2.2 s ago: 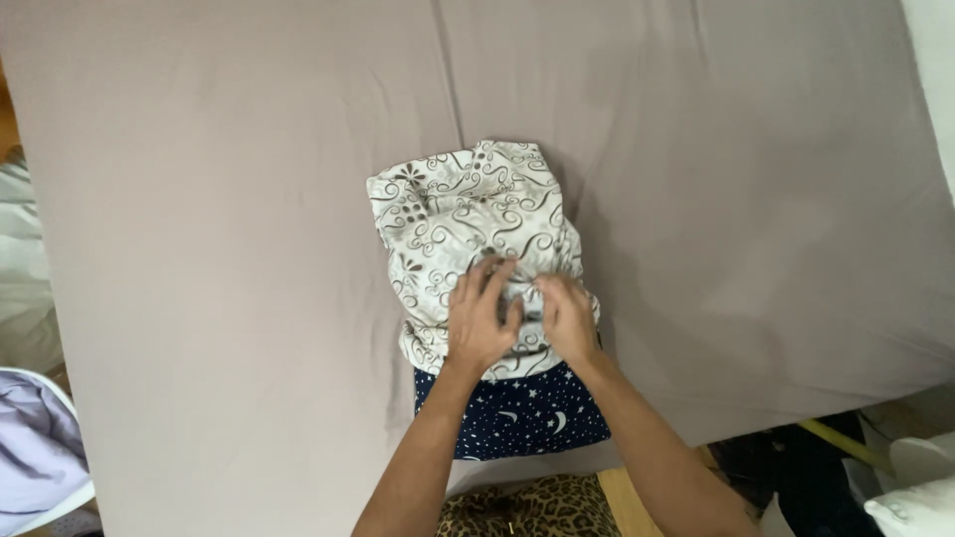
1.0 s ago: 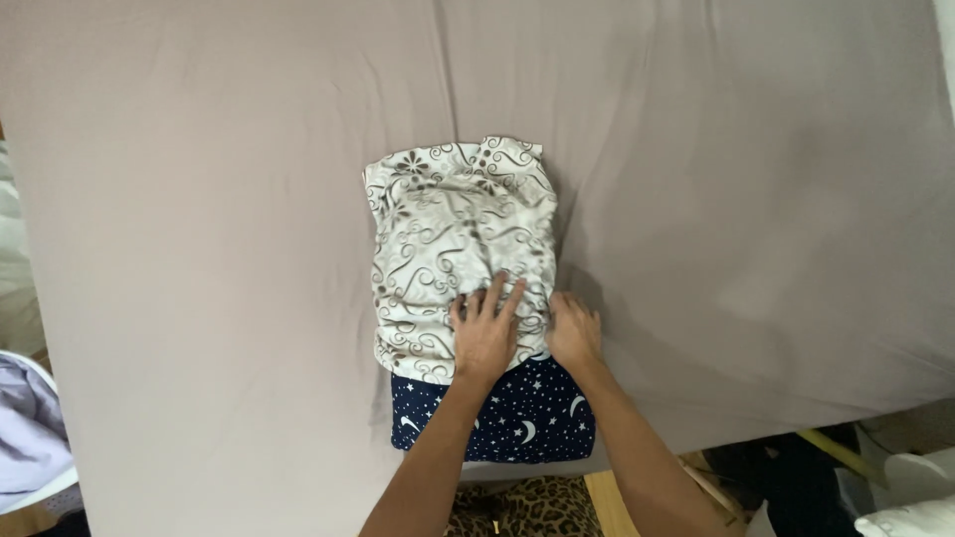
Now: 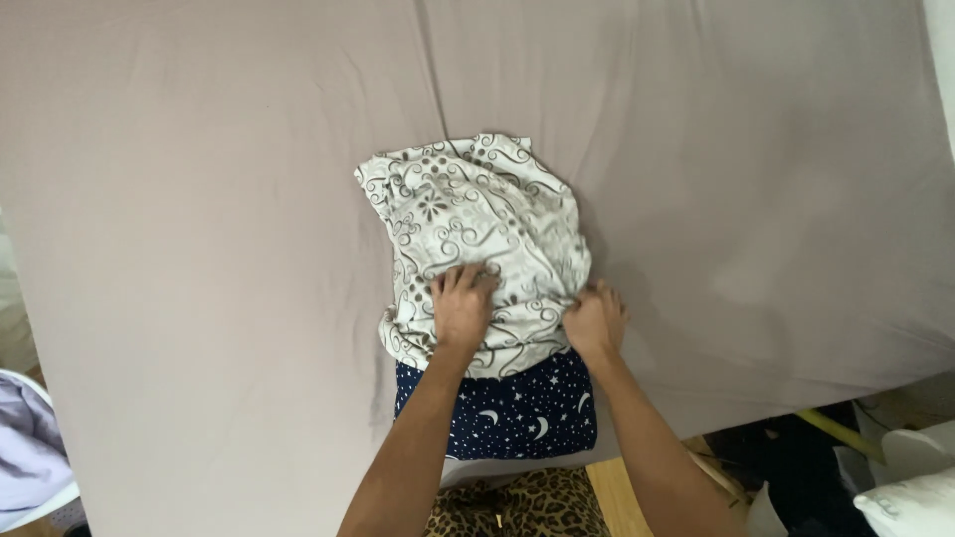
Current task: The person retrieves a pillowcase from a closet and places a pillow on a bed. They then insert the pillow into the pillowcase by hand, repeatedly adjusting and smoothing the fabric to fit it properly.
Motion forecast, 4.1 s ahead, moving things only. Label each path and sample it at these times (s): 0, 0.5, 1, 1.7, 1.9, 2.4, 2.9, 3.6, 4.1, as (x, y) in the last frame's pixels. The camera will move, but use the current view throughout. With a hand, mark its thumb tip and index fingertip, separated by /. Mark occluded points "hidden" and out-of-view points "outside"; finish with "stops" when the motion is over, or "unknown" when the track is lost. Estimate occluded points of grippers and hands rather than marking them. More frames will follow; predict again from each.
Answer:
white swirl-patterned pillowcase: (480, 251) (476, 246) (474, 247) (478, 249) (476, 251) (480, 258) (490, 256) (497, 261) (499, 265)
left hand: (486, 289)/(491, 273) (442, 287)/(444, 259) (439, 273)/(439, 272) (466, 290)/(459, 266) (471, 297)/(464, 275) (465, 273)/(455, 242) (478, 266)/(486, 257) (485, 290)/(491, 286) (474, 279)/(476, 275)
right hand: (577, 309)/(573, 298) (495, 268)/(493, 252) (478, 265)/(476, 246) (532, 254)/(524, 249) (528, 232)/(536, 208) (558, 260)/(551, 262) (571, 266)/(566, 260) (537, 268)/(541, 243) (531, 260)/(526, 262)

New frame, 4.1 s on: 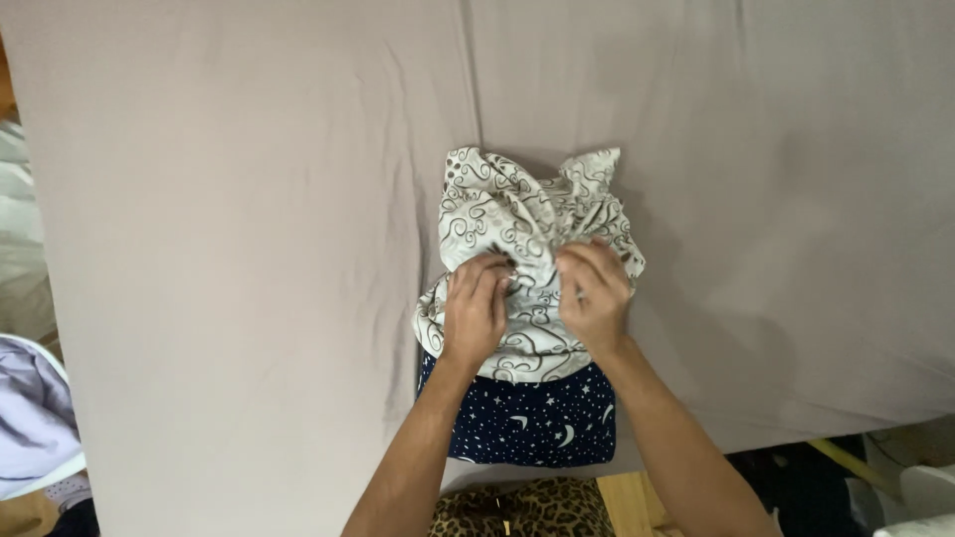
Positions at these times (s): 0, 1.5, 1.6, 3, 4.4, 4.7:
white swirl-patterned pillowcase: (528, 265) (518, 261) (519, 261) (530, 165) (529, 221) (532, 216)
navy moon-and-star pillow: (522, 419) (519, 415) (520, 418) (513, 336) (510, 405) (508, 391)
left hand: (502, 278)/(505, 274) (530, 327)/(466, 275) (528, 323)/(461, 278) (473, 262)/(458, 216) (475, 352)/(492, 332) (485, 331)/(487, 290)
right hand: (561, 262)/(556, 264) (586, 306)/(593, 297) (584, 310)/(581, 305) (575, 241)/(569, 233) (538, 332)/(535, 278) (519, 315)/(516, 298)

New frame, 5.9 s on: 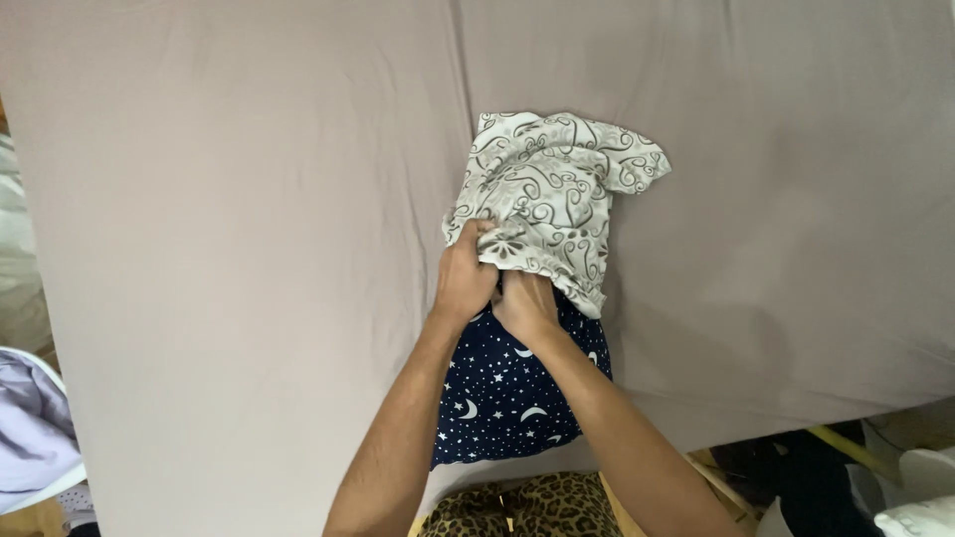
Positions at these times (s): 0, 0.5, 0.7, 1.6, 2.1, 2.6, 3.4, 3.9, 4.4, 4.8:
white swirl-patterned pillowcase: (540, 201) (549, 203) (550, 211) (551, 212) (532, 210) (520, 236) (527, 243) (517, 251) (498, 266) (503, 262)
navy moon-and-star pillow: (510, 373) (508, 380) (510, 383) (518, 385) (510, 372) (514, 400) (501, 393) (501, 402) (489, 426) (488, 414)
left hand: (487, 254)/(491, 223) (494, 235)/(499, 213) (502, 255)/(512, 234) (509, 260)/(512, 253) (488, 272)/(498, 237) (496, 347)/(496, 296) (499, 309)/(515, 278) (468, 344)/(476, 322) (427, 366)/(423, 339) (376, 357)/(382, 352)
right hand: (497, 291)/(503, 259) (503, 305)/(506, 259) (494, 286)/(506, 260) (489, 292)/(504, 269) (535, 299)/(547, 283) (591, 342)/(586, 339) (559, 363)/(564, 346) (575, 358)/(579, 333) (568, 379)/(570, 375) (570, 380)/(568, 362)

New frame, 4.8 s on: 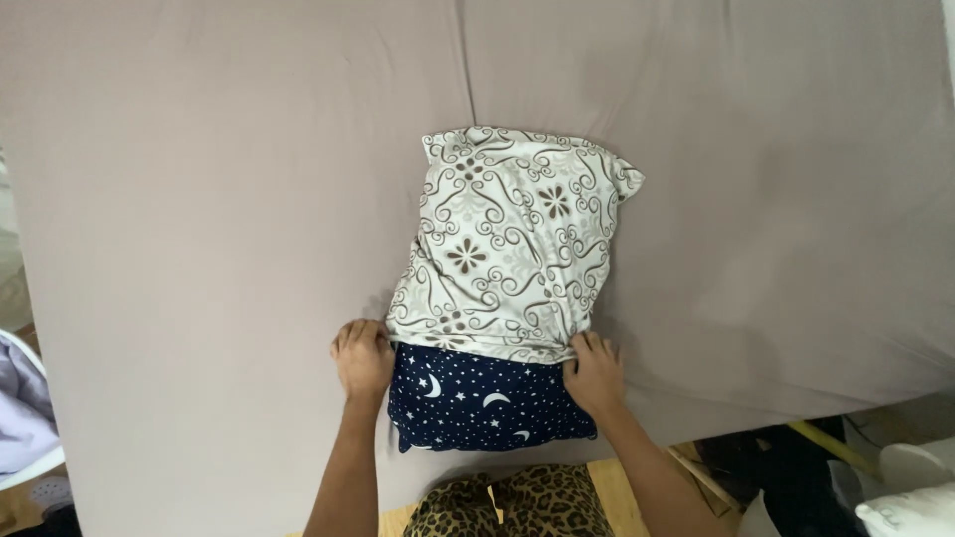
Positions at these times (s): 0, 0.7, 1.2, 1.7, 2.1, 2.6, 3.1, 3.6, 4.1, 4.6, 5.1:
white swirl-patterned pillowcase: (507, 246) (535, 239) (490, 185) (510, 201) (530, 183) (525, 229) (517, 236) (527, 238) (523, 237) (532, 231) (541, 231)
navy moon-and-star pillow: (489, 395) (521, 394) (439, 376) (500, 359) (540, 348) (540, 393) (519, 401) (551, 395) (537, 404) (526, 395) (536, 398)
left hand: (380, 337)/(386, 332) (461, 353)/(448, 318) (498, 344)/(507, 318) (581, 349)/(596, 309) (501, 294)/(485, 251) (515, 363)/(500, 334) (498, 349)/(507, 294) (486, 364)/(497, 320) (532, 363)/(553, 294) (495, 321)/(517, 272) (555, 337)/(596, 284)
right hand: (570, 364)/(569, 347) (589, 358)/(595, 312) (542, 307)/(544, 288) (592, 318)/(614, 280) (583, 304)/(591, 263) (578, 341)/(560, 306) (567, 381)/(553, 363) (612, 335)/(607, 317) (588, 371)/(566, 338) (590, 373)/(585, 364) (583, 348)/(577, 331)

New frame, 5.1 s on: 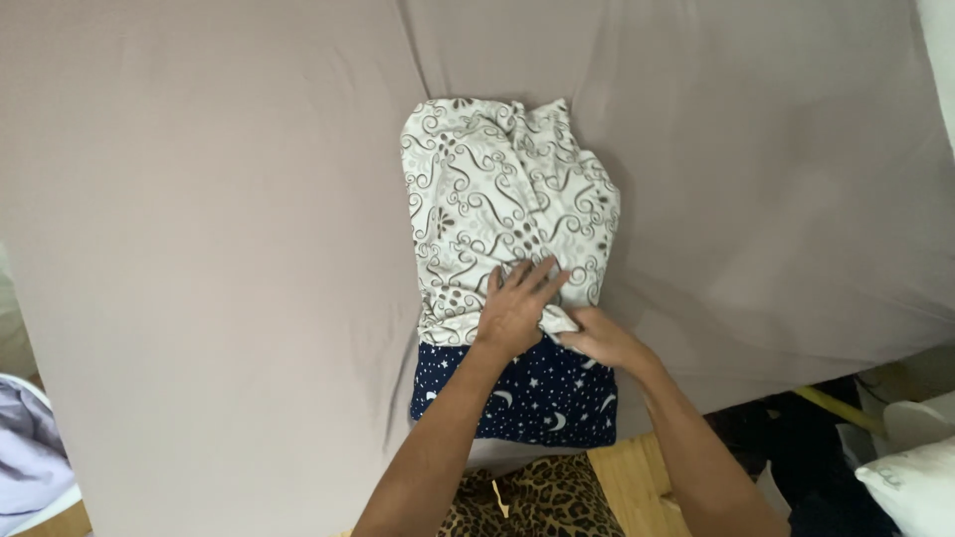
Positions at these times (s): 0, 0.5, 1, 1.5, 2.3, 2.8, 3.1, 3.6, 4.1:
white swirl-patterned pillowcase: (507, 224) (511, 251) (457, 241) (467, 255) (473, 268) (456, 273) (456, 280) (467, 290) (476, 292)
navy moon-and-star pillow: (519, 391) (514, 425) (523, 415) (525, 419) (520, 431) (510, 447) (508, 450) (514, 460) (515, 462)
left hand: (531, 328)/(566, 271) (556, 397)/(566, 384) (564, 367)/(568, 349) (505, 247)/(490, 225) (494, 224)/(491, 201) (480, 221)/(474, 206) (518, 220)/(518, 214) (520, 266)/(518, 242) (512, 286)/(512, 263)
right hand: (562, 336)/(556, 319) (584, 272)/(583, 269) (547, 278)/(543, 261) (540, 270)/(543, 253) (554, 315)/(553, 311) (505, 331)/(500, 325) (547, 276)/(549, 270) (576, 270)/(575, 267) (583, 286)/(585, 279)

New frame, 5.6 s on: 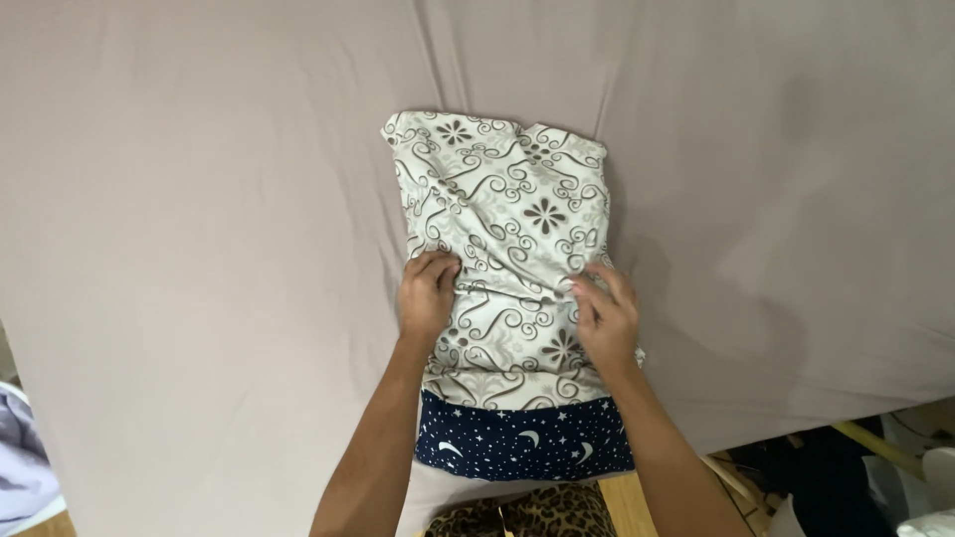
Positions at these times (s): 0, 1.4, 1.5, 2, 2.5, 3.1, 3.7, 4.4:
white swirl-patterned pillowcase: (510, 261) (508, 278) (508, 276) (507, 266) (505, 275) (502, 277) (494, 289) (500, 283)
navy moon-and-star pillow: (521, 440) (526, 453) (526, 453) (535, 441) (532, 450) (530, 451) (530, 457) (522, 457)
left hand: (454, 268)/(455, 260) (513, 319)/(513, 328) (514, 313)/(516, 320) (499, 243)/(506, 230) (521, 247)/(512, 214) (498, 273)/(507, 253) (494, 259)/(483, 258) (435, 255)/(425, 230)
right hand: (576, 290)/(573, 280) (575, 262)/(576, 247) (574, 261)/(573, 251) (574, 225)/(572, 206) (599, 236)/(589, 233) (597, 262)/(599, 231) (589, 298)/(592, 290) (535, 248)/(539, 230)

